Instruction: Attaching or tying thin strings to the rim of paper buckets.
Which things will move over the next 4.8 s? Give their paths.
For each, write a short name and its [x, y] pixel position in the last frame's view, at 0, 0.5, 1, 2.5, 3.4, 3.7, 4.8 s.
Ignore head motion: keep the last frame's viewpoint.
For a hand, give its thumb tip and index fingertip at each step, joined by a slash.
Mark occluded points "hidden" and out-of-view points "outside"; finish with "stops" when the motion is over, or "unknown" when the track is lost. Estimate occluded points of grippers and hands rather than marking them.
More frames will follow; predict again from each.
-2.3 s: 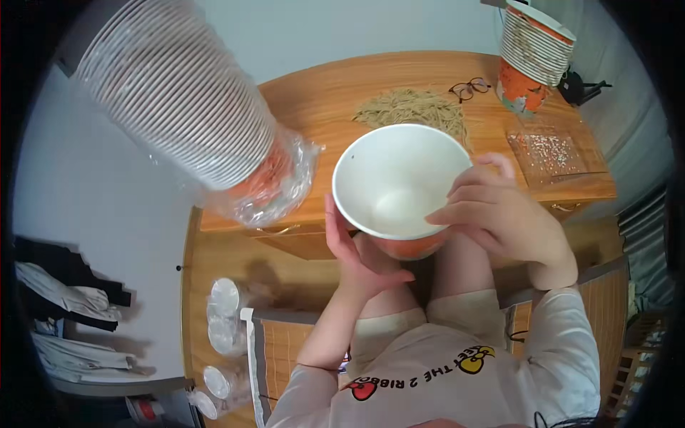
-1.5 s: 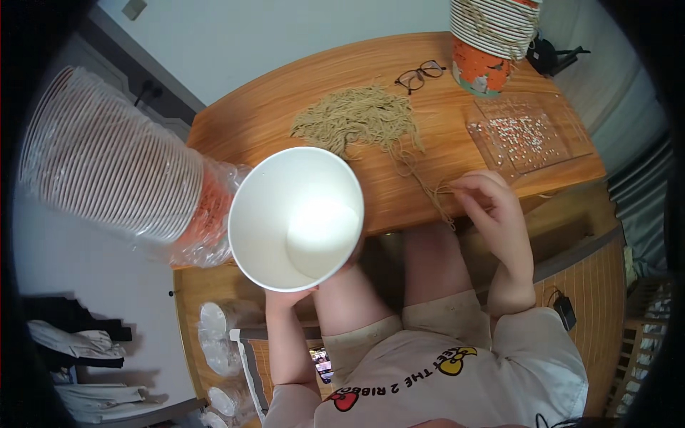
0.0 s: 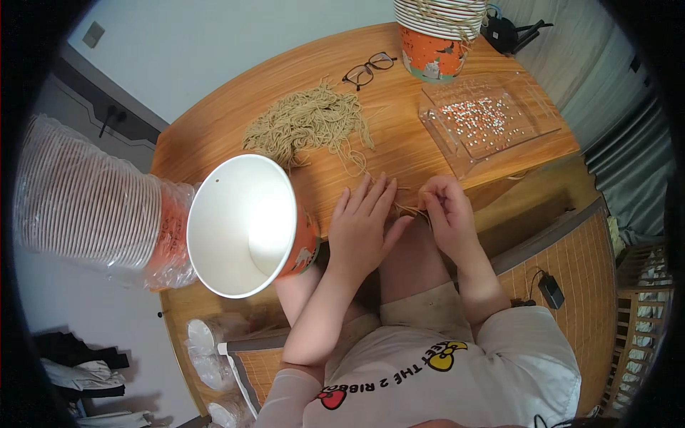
thin tan string: [413, 211] [503, 233] hidden [322, 309] [291, 282] [295, 279] [275, 279]
left hand: [406, 220]/[391, 180] [409, 221]/[391, 179] [413, 229]/[393, 183] [320, 308]/[316, 303] [288, 280]/[292, 296] [296, 282]/[296, 294] [294, 278]/[289, 283]
right hand: [424, 198]/[421, 194] [628, 294]/[626, 299] [621, 268]/[617, 271] [309, 303]/[302, 285] [320, 279]/[310, 271] [320, 271]/[306, 270] [286, 275]/[260, 268]

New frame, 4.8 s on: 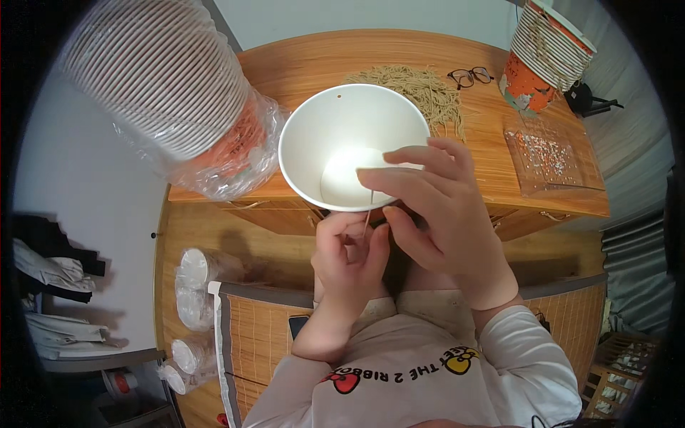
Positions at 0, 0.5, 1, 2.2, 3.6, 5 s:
thin tan string: [368, 214] [368, 214] [394, 230] [370, 227] [360, 217] [371, 213]
left hand: [377, 223]/[370, 227] [366, 224]/[379, 212] [381, 228]/[386, 211] [370, 233]/[368, 216] [357, 227]/[351, 217] [367, 225]/[364, 217]
right hand: [395, 210]/[376, 192] [396, 260]/[387, 252] [401, 250]/[416, 233] [380, 237]/[381, 222] [367, 223]/[374, 220] [380, 222]/[371, 208]

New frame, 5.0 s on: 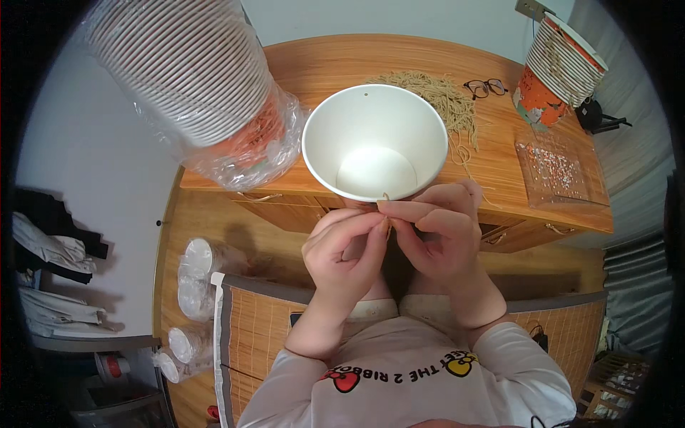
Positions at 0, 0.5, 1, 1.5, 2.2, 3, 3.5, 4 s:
orange paper bucket with white interior: [375, 147] [375, 147] [375, 147] [375, 147] [375, 147] [380, 155] [365, 279] [368, 237]
thin tan string: [386, 211] [395, 209] [394, 216] [388, 209] [392, 215] [377, 261] [364, 287] [366, 238]
left hand: [381, 223]/[378, 214] [389, 220]/[385, 212] [383, 216]/[379, 209] [386, 211]/[380, 210] [395, 220]/[392, 212] [363, 210]/[312, 172] [273, 220]/[343, 212] [271, 225]/[257, 212]
right hand: [394, 220]/[388, 205] [405, 218]/[425, 209] [408, 212]/[440, 197] [398, 221]/[428, 205] [391, 249]/[398, 234] [392, 332]/[391, 334] [439, 281]/[441, 272] [419, 316]/[414, 319]

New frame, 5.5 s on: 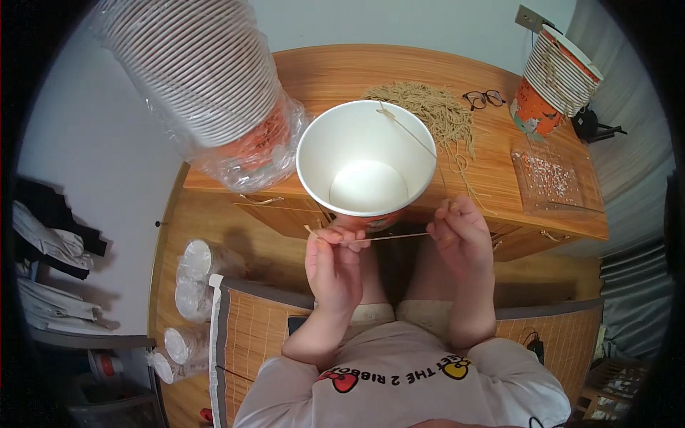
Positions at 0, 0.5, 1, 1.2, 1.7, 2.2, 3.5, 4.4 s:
thin tan string: [428, 219] [429, 181] [431, 165] [431, 165] [433, 157] [430, 148] [425, 151] [431, 141]
left hand: [314, 239]/[334, 240] [347, 258]/[375, 265] [363, 258]/[376, 265] [363, 258]/[368, 267] [348, 226]/[352, 239] [354, 219]/[357, 227] [340, 237]/[363, 233] [369, 234]/[373, 223]
right hand: [451, 214]/[452, 207] [382, 272]/[396, 247] [374, 266]/[400, 237] [372, 267]/[403, 237] [391, 231]/[405, 221] [382, 218]/[368, 197] [369, 253]/[359, 243] [391, 239]/[404, 229]

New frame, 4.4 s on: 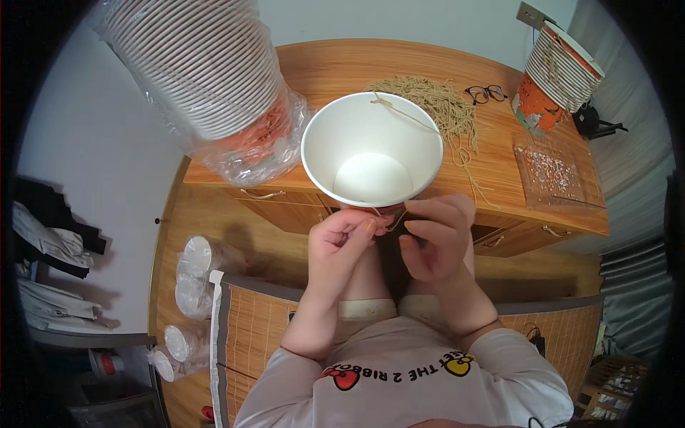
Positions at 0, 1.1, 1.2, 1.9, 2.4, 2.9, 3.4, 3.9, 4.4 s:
thin tan string: [435, 134] [432, 132] [432, 133] [434, 137] [425, 168] [428, 166] [429, 166] [420, 169] [420, 169]
left hand: [372, 228]/[376, 217] [329, 212]/[362, 209] [343, 211]/[371, 208] [372, 220]/[375, 204] [368, 218]/[374, 204] [364, 221]/[370, 204] [361, 223]/[364, 211] [359, 223]/[354, 212] [359, 220]/[356, 212]
right hand: [395, 232]/[408, 222] [370, 225]/[367, 218] [374, 231]/[370, 227] [394, 243]/[403, 239] [380, 246]/[383, 239] [384, 228]/[401, 230] [376, 229]/[382, 217] [371, 220]/[385, 220] [374, 222]/[383, 219]

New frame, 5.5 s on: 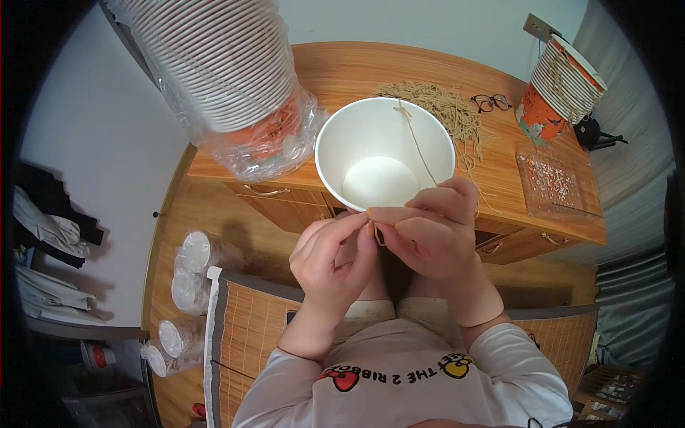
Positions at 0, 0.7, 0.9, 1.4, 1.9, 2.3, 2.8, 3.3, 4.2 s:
left hand: [367, 226]/[360, 217] [371, 224]/[365, 219] [369, 222]/[363, 220] [372, 219]/[366, 217] [377, 217]/[370, 216] [379, 219]/[372, 218] [377, 219]/[371, 218] [376, 221]/[371, 220] [387, 223]/[391, 219]
right hand: [386, 226]/[400, 228] [384, 226]/[380, 212] [387, 224]/[382, 214] [387, 221]/[383, 203] [391, 218]/[392, 203] [393, 218]/[390, 204] [393, 219]/[395, 209] [398, 224]/[413, 214] [403, 235]/[428, 237]

